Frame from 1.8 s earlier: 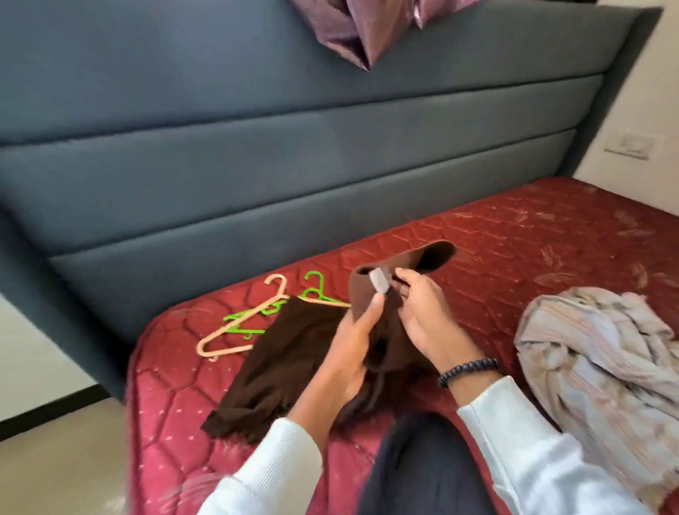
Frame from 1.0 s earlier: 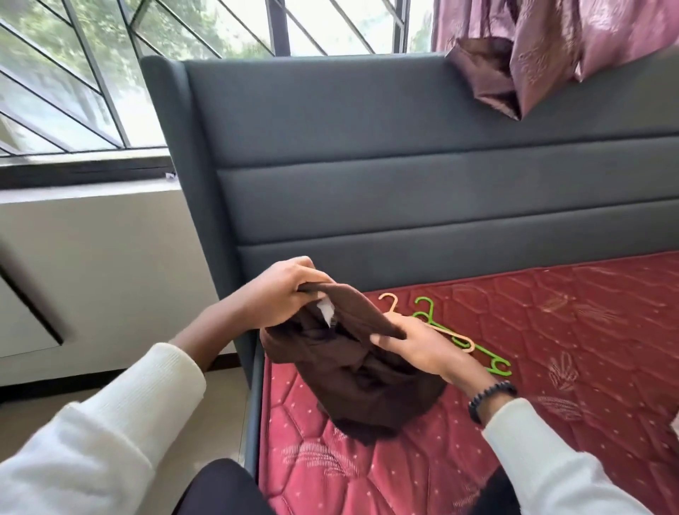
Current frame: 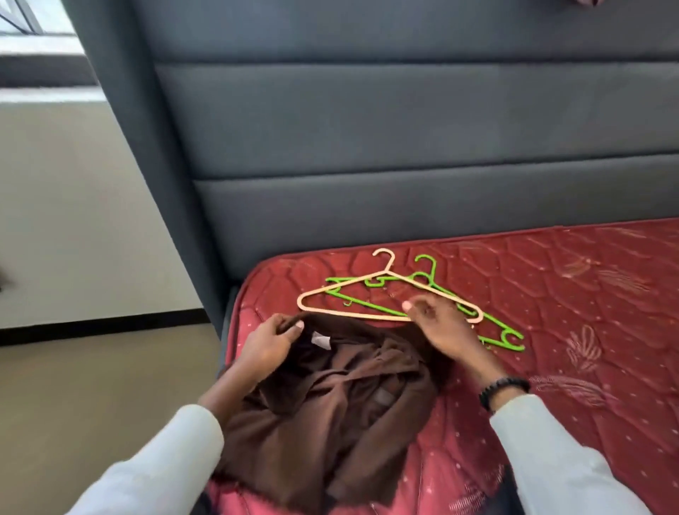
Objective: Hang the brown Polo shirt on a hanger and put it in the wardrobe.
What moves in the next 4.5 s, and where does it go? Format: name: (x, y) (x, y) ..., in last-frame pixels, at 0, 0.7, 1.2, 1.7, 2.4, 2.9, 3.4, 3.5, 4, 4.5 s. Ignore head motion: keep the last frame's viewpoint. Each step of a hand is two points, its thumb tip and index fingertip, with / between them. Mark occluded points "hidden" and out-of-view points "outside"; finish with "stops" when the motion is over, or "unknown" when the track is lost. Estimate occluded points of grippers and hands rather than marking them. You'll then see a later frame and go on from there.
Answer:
brown polo shirt: (334, 409) (325, 404) (323, 405) (325, 410) (317, 410) (326, 387) (326, 397) (323, 398) (314, 398) (317, 396)
peach plastic hanger: (386, 293) (381, 242) (376, 291) (297, 306) (276, 310) (276, 281) (297, 306) stops
left hand: (300, 325)/(299, 329) (272, 296)/(276, 302) (271, 277)/(279, 284) (303, 290)/(301, 298) (285, 294)/(287, 301) (277, 265)/(277, 266) (299, 320)/(291, 321) (299, 358)/(298, 348) (313, 328)/(313, 321) (316, 336)/(314, 325)
right hand: (404, 311)/(408, 311) (461, 238)/(450, 224) (469, 279)/(448, 273) (365, 318)/(356, 323) (380, 327)/(373, 320) (412, 300)/(407, 294) (369, 309)/(383, 280) (368, 309)/(372, 280) (331, 338)/(327, 331) (308, 334)/(342, 343)

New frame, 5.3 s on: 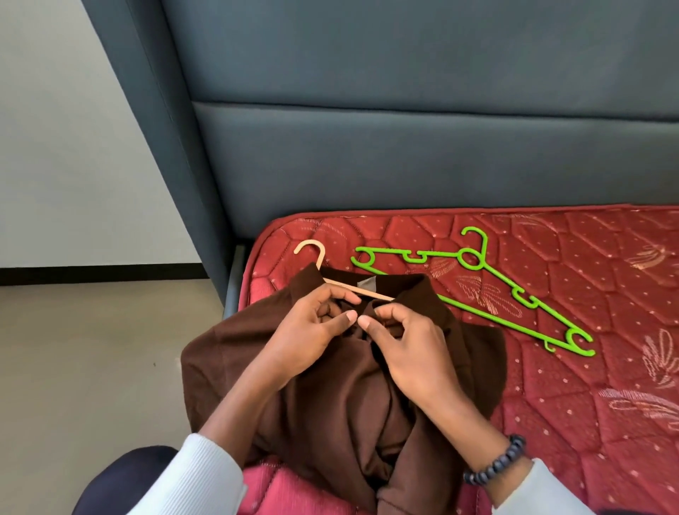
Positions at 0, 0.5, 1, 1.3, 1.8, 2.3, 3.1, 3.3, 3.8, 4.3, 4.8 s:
left hand: (356, 311)/(359, 299) (363, 319)/(363, 308) (352, 316)/(354, 308) (350, 325)/(383, 303) (366, 322)/(373, 310) (341, 303)/(345, 300) (327, 292)/(330, 285) (335, 277)/(337, 278) (344, 281)/(346, 268) (356, 307)/(361, 271) (350, 303)/(350, 277)
right hand: (363, 317)/(369, 315) (371, 313)/(371, 318) (352, 336)/(358, 326) (358, 341)/(354, 327) (377, 330)/(386, 329) (392, 319)/(388, 290) (401, 303)/(396, 300) (410, 284)/(393, 284) (351, 296)/(347, 286) (353, 307)/(354, 297) (362, 315)/(361, 305)

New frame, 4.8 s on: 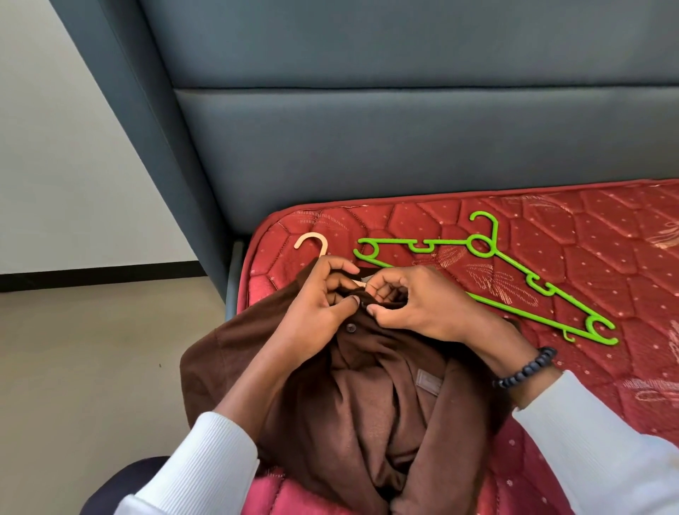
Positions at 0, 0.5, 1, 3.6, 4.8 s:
left hand: (355, 301)/(354, 272) (363, 301)/(361, 279) (299, 276)/(293, 290) unknown
right hand: (369, 313)/(367, 303) (371, 293)/(371, 292) (383, 304)/(392, 287) unknown

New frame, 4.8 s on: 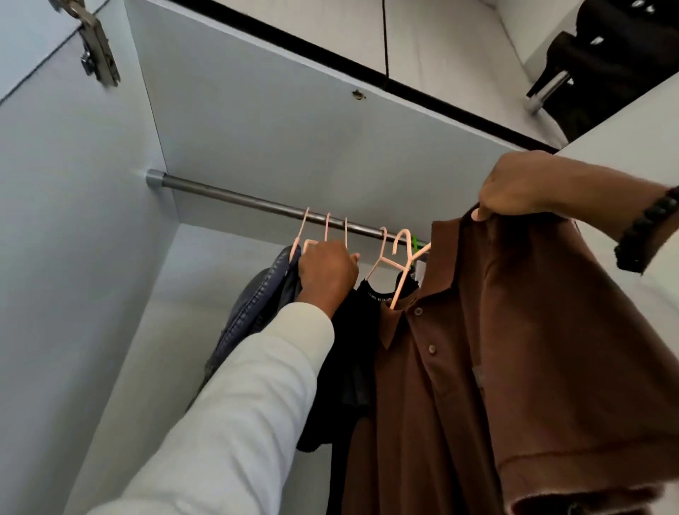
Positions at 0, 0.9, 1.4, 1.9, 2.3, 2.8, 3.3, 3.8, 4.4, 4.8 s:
brown polo shirt: (488, 372) (431, 406) (461, 413) (457, 418) (442, 425) (367, 356) (376, 365) (378, 432) (477, 487) hidden
peach plastic hanger: (410, 265) (401, 275) (398, 334) (380, 308) (363, 317) (363, 230) (359, 254) (368, 238) (368, 238) hidden
blue jeans on a peach hanger: (253, 313) (170, 279) (180, 300) (207, 306) (190, 352) (173, 342) (182, 347) (187, 335) (187, 335) hidden
bunch of black shorts on peach hangers: (329, 366) (254, 349) (284, 358) (312, 370) (278, 343) (254, 355) (270, 347) (275, 350) (357, 352) hidden
left hand: (354, 252)/(333, 256) (251, 234)/(244, 228) (267, 250)/(262, 250) (330, 251)/(313, 221) (337, 331)/(340, 285) (295, 341)/(316, 290) (306, 338)/(322, 289) (333, 345)/(336, 306) (607, 381)/(572, 340) unknown
right hand: (463, 211)/(489, 206) (479, 253)/(483, 254) (458, 263)/(456, 265) (415, 267)/(425, 259) (404, 277)/(413, 272) (403, 231)/(409, 237) (390, 265)/(400, 262) (383, 292)/(397, 255) outside/(668, 291) unknown

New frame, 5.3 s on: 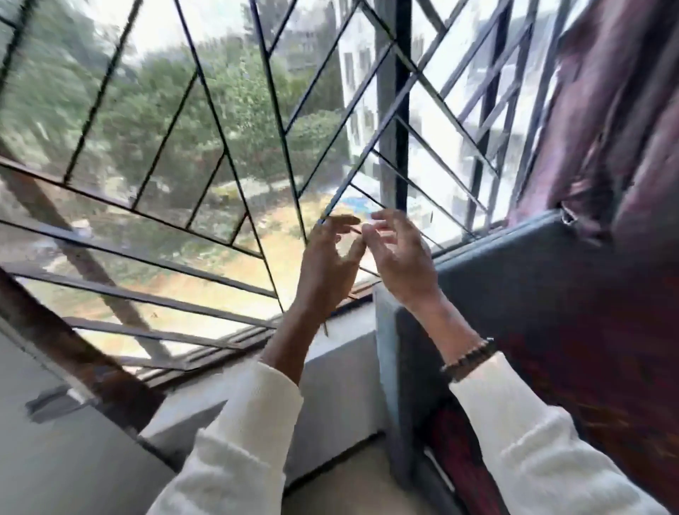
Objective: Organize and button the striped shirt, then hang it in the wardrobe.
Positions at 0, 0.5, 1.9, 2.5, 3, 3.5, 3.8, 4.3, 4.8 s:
green plastic hanger: hidden (552, 420) (552, 420) (552, 420) (552, 420) (548, 409) (545, 403) (541, 392) (570, 354)
beige striped shirt: hidden outside outside outside (642, 497) outside outside (630, 491) (631, 490)
left hand: (367, 238)/(358, 226) (561, 288)/(564, 284) outside (650, 454)/(649, 439) (568, 493)/(558, 471) (593, 424)/(588, 414) (532, 418)/(526, 403) (531, 459)/(515, 441) (503, 417)/(504, 418)
right hand: (365, 228)/(370, 220) (585, 275)/(586, 273) outside (644, 449)/(626, 422) (620, 437)/(630, 425) (607, 420)/(599, 408) (597, 428)/(592, 422) (575, 414)/(586, 408) (611, 374)/(603, 372)

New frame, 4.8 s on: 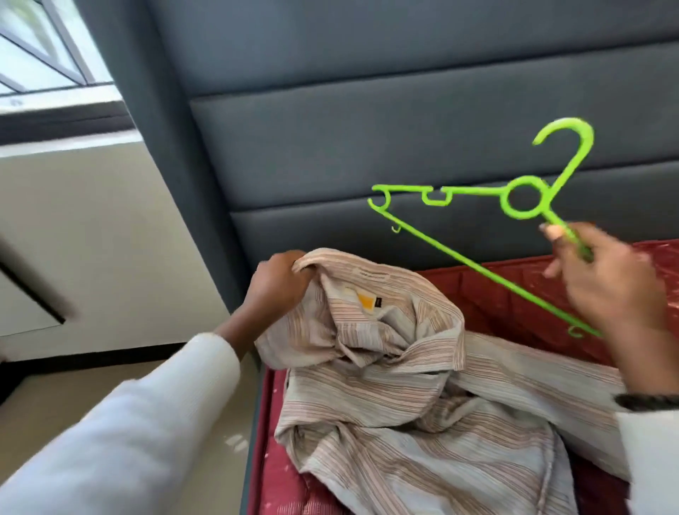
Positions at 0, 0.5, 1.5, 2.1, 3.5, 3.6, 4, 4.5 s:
green plastic hanger: (520, 228) (409, 281) (401, 279) (422, 273) (363, 287) (356, 288) (300, 221) (373, 80)
beige striped shirt: (408, 404) (392, 390) (401, 411) (403, 397) (346, 403) (332, 401) (348, 342) (367, 302)
left hand: (311, 262)/(317, 268) (326, 247)/(325, 258) (331, 259)/(332, 265) (348, 236)/(353, 247) (303, 251)/(307, 253) (290, 254)/(297, 252) (212, 192)/(220, 207) (253, 17)/(269, 27)
right hand: (553, 223)/(551, 239) (446, 247)/(450, 242) (437, 253)/(444, 257) (467, 247)/(474, 250) (360, 310)/(353, 333) (348, 318)/(346, 323) (496, 202)/(484, 201) (376, 222)/(372, 127)

